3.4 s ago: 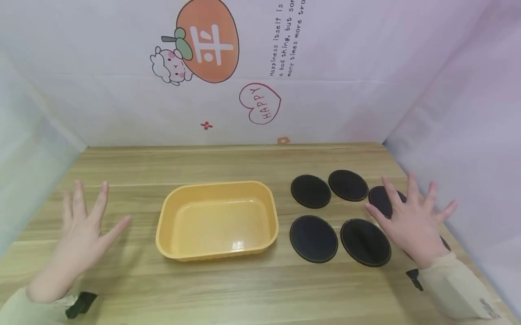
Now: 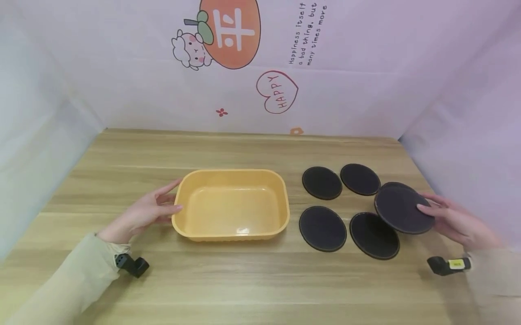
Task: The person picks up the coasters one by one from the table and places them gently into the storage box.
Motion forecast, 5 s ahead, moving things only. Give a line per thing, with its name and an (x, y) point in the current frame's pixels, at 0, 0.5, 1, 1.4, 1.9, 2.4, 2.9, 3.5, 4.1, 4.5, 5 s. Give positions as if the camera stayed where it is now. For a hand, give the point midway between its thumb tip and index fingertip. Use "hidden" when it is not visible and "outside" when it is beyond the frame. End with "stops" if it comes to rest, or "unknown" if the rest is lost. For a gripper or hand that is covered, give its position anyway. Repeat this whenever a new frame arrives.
black round coaster: hidden (348, 185) (295, 164) (245, 163) (213, 194) (211, 213) stops

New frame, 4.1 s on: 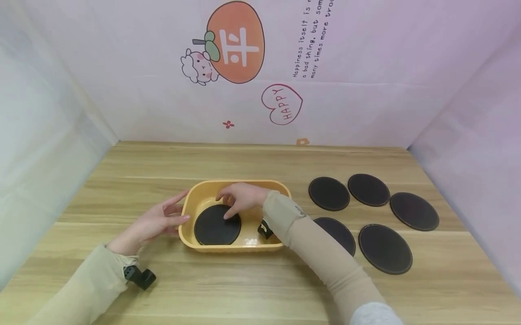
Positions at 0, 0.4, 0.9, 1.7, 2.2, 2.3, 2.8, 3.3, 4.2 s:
right hand: (225, 209) (222, 197) (250, 179) (329, 192) (375, 205) (380, 210) (386, 226) (383, 231) (380, 235)

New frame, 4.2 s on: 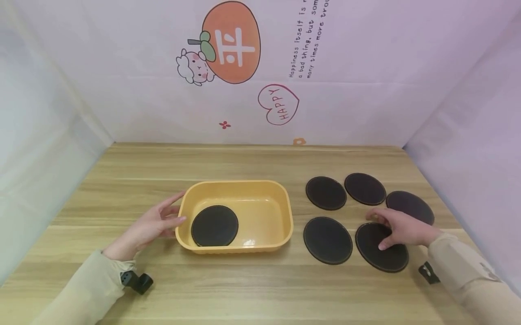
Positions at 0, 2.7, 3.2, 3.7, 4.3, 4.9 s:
black round coaster: (382, 246) (351, 219) (313, 198) (264, 181) (220, 193) (216, 219)
right hand: (376, 234) (366, 204) (330, 182) (281, 164) (237, 175) (225, 201)

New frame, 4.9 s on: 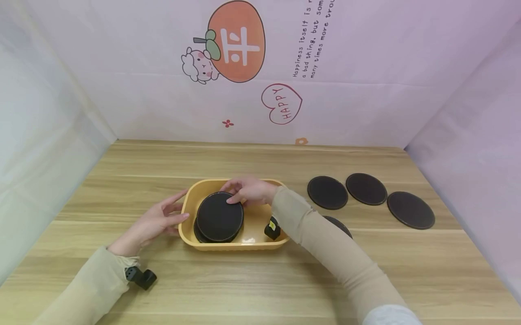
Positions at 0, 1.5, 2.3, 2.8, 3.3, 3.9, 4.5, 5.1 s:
right hand: (228, 199) (225, 210) (230, 182) (250, 177) (285, 186) (330, 193) (341, 213) (335, 220)

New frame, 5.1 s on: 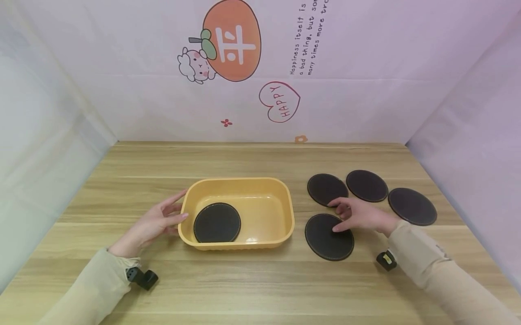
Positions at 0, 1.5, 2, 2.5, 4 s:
black round coaster: (329, 237) (328, 238) (328, 237) (331, 239) (283, 187)
right hand: (336, 217) (331, 228) (332, 226) (337, 225) (301, 169)

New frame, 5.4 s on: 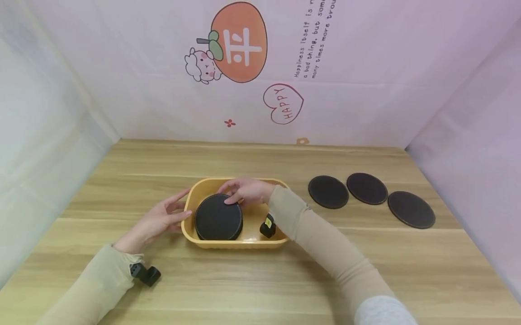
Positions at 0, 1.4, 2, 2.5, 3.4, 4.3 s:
right hand: (226, 200) (231, 208) (228, 202) (227, 182) (296, 163) (400, 167)

